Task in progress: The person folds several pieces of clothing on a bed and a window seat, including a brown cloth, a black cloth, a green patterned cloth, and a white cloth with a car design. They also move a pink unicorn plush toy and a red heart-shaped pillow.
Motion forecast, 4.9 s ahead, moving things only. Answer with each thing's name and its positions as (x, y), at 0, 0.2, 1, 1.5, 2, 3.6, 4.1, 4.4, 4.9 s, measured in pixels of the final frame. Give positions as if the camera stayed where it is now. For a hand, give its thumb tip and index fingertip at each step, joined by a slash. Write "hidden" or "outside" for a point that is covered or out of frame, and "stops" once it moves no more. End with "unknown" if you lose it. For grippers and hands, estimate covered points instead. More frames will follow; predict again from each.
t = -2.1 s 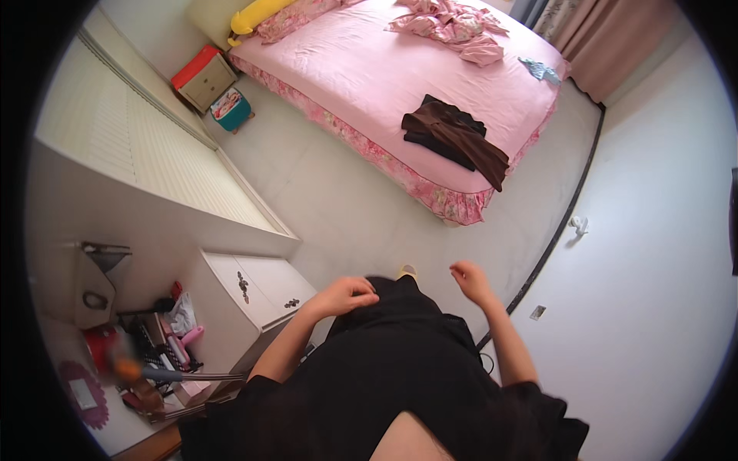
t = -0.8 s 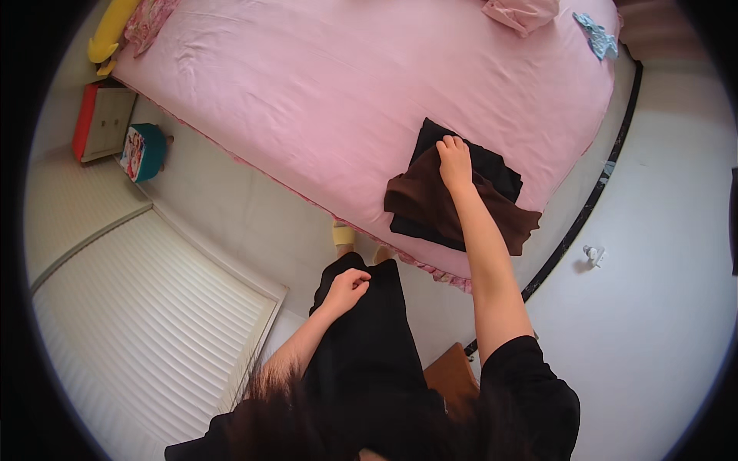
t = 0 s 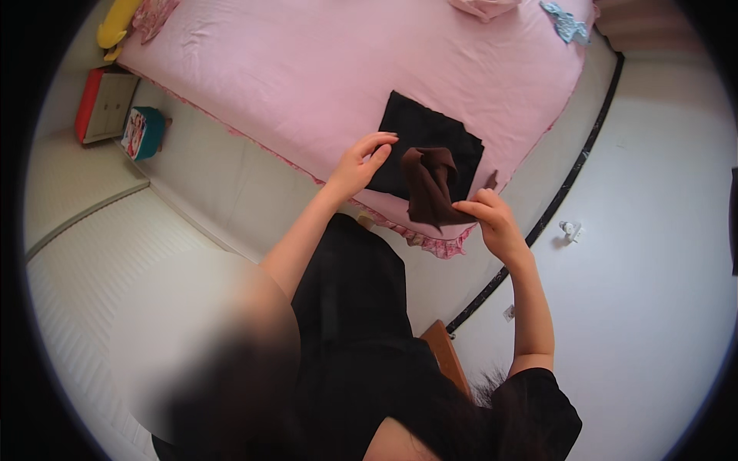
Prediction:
brown sleeveless top: (431, 188) (454, 236) (326, 78) (169, 38) (329, 71) (327, 84) (328, 90) (323, 86) (326, 115)
left hand: (389, 150)/(396, 141) (476, 189)/(490, 190) outside unknown
right hand: (478, 216)/(460, 206) (507, 254)/(488, 247) (588, 130)/(591, 103) (286, 147)/(284, 138) (387, 139)/(387, 140) (392, 101)/(396, 99) (396, 134)/(405, 138) (418, 131)/(417, 134) (398, 171)/(412, 167)

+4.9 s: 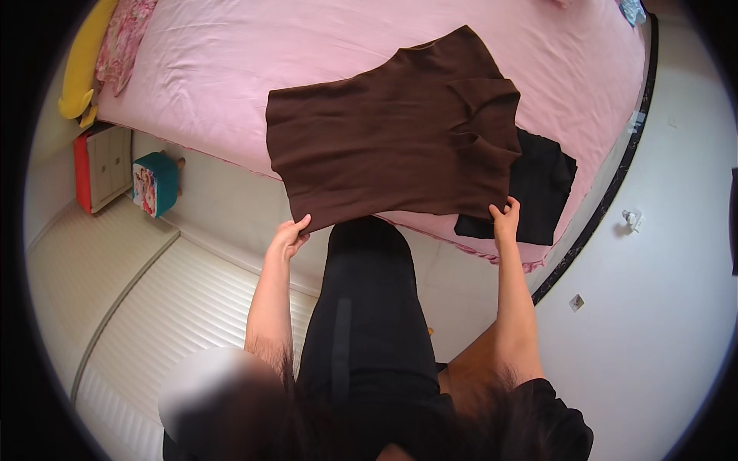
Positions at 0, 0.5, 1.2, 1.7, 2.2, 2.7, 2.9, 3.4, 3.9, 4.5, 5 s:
brown sleeveless top: (394, 141) (390, 124) (385, 116) (390, 119) (386, 135) (379, 142) (373, 143) (390, 135) (459, 125) stops
left hand: (308, 214)/(307, 218) (281, 183)/(285, 188) (277, 108)/(273, 106) (286, 100)/(286, 91) (291, 161)/(277, 155) (294, 149)/(275, 162) (290, 155)/(280, 164) (309, 150)/(301, 141) (494, 136)/(482, 120) (373, 85)/(371, 80) (411, 99)/(403, 96)
right hand: (493, 202)/(505, 194) (506, 141)/(503, 134) (488, 60)/(488, 51) (485, 63)/(481, 55) (500, 131)/(501, 117) (369, 144)/(374, 116) (351, 148)/(355, 119) (338, 144)/(343, 120) (544, 147)/(518, 131) (482, 150)/(497, 133) (452, 155)/(456, 151)

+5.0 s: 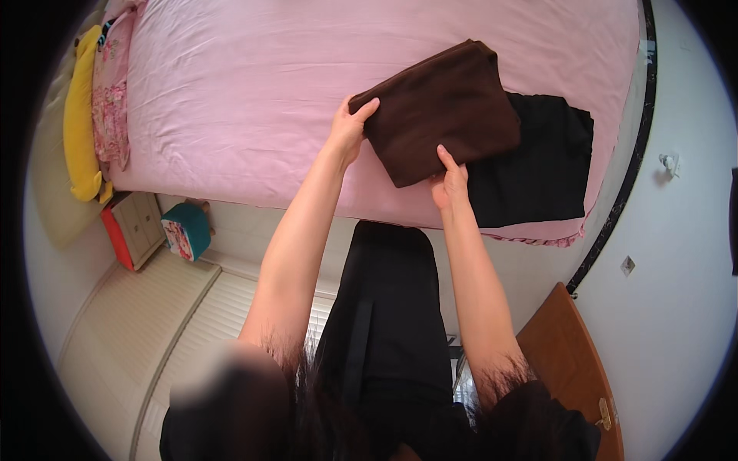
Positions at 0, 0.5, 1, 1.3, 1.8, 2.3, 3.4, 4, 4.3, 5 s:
brown sleeveless top: (438, 113) (373, 123) (369, 124) (372, 119) (372, 119) (372, 119) (372, 119) hidden hidden hidden
folded black cloth: (534, 164) (534, 164) (534, 164) (534, 164) (526, 162) (534, 173) (401, 248) (354, 116) (354, 119) (346, 127)
left hand: (377, 99)/(371, 96) (320, 183)/(318, 178) (337, 178)/(334, 175) (332, 211)/(330, 210) (442, 205)/(437, 198) (489, 169)/(490, 188) (366, 274)/(363, 246) (380, 178)/(376, 180) (371, 182)/(367, 188) (359, 180)/(370, 177)
right hand: (442, 145)/(450, 138) (404, 157)/(418, 149) (400, 183)/(408, 178) (401, 201)/(406, 197) (525, 208)/(522, 214) (521, 209)/(510, 201) (467, 246)/(488, 189) (426, 114)/(437, 111) (411, 132)/(441, 126) (409, 112)/(405, 109)

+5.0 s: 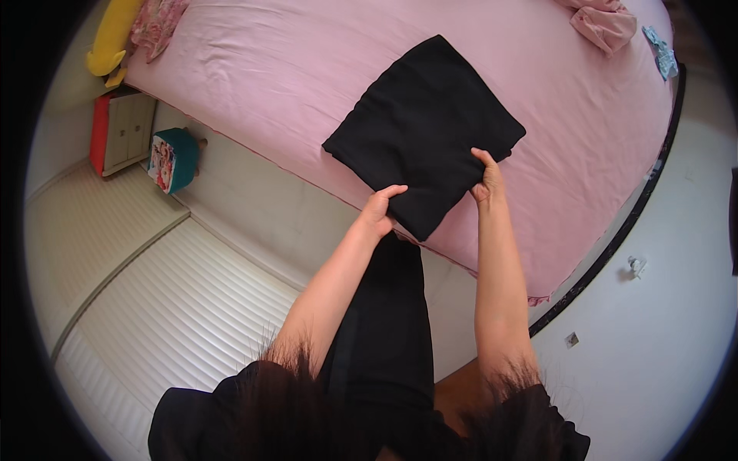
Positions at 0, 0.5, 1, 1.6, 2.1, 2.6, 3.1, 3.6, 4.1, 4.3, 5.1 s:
folded black cloth: (423, 136) (394, 257) (490, 424) (534, 444) (589, 424) (633, 384) (689, 331) hidden hidden hidden hidden
left hand: (405, 186)/(410, 187) (340, 295)/(343, 247) (399, 436)/(416, 388) (516, 449)/(533, 425) (577, 426)/(588, 405) (621, 392)/(627, 373) (677, 349)/(681, 325) unknown
right hand: (472, 148)/(464, 143) (463, 265)/(457, 242) (500, 433)/(503, 411) (535, 448)/(542, 435) (585, 427)/(588, 417) (635, 387)/(635, 376) (693, 331)/(693, 320) unknown

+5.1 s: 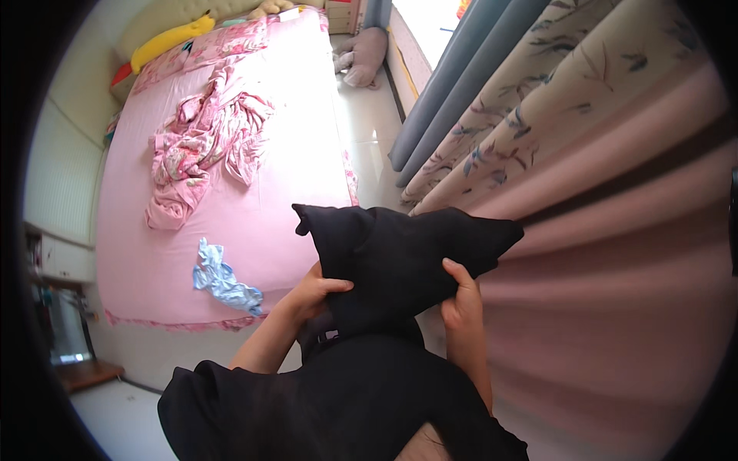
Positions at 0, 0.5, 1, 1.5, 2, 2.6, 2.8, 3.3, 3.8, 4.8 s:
folded black cloth: (395, 259) (394, 192) (357, 101) (335, 54) (333, 52) (286, 74) (295, 91) (294, 81) (294, 81) hidden
left hand: (352, 287)/(354, 254) (377, 222)/(361, 200) (349, 108)/(336, 101) (332, 56)/(322, 57) (334, 59)/(328, 65) (296, 85)/(288, 92) (309, 110)/(299, 116) (300, 103)/(287, 100) (338, 71)/(338, 71) (450, 57)/(454, 59)
right hand: (446, 261)/(452, 242) (431, 159)/(422, 155) (382, 83)/(377, 86) (357, 35)/(352, 39) (342, 44)/(341, 48) (303, 63)/(302, 67) (317, 83)/(320, 84) (330, 57)/(328, 59) (414, 51)/(413, 50) (451, 79)/(454, 82)

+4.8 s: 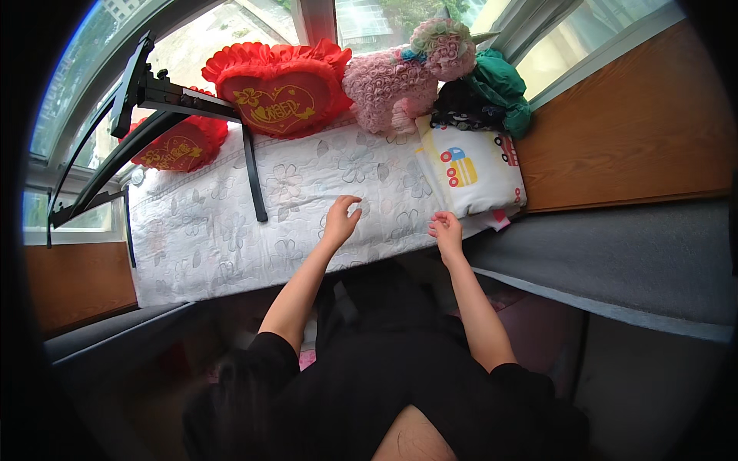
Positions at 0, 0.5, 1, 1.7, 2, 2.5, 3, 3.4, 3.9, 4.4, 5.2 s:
pink rose unicorn plush: (404, 81) (399, 82) (398, 79) (390, 130) (380, 176) (225, 252) (191, 228) stops
red heart-shaped pillow: (279, 92) (279, 92) (277, 90) (257, 123) stops
small white foam flower: hidden hidden hidden hidden hidden (380, 150) (380, 150) (380, 150) (379, 152) (335, 200) (261, 230)
left hand: (359, 211)/(359, 201) (365, 96)/(334, 95) (385, 120)/(358, 100) (365, 197)/(314, 173) (360, 247)/(313, 225) (268, 295)/(239, 292) (229, 258)/(209, 266) (231, 269)/(212, 281) (338, 248)/(336, 241) (325, 221)/(324, 216) (261, 240)/(244, 237)
right hand: (434, 221)/(434, 214) (429, 160)/(438, 145) (419, 112)/(423, 89) (420, 169)/(425, 138) (424, 201)/(421, 177) (296, 247)/(272, 228) (237, 219)/(218, 200) (292, 228)/(283, 223) (384, 165)/(380, 154) (337, 202)/(333, 199) (442, 145)/(451, 130)

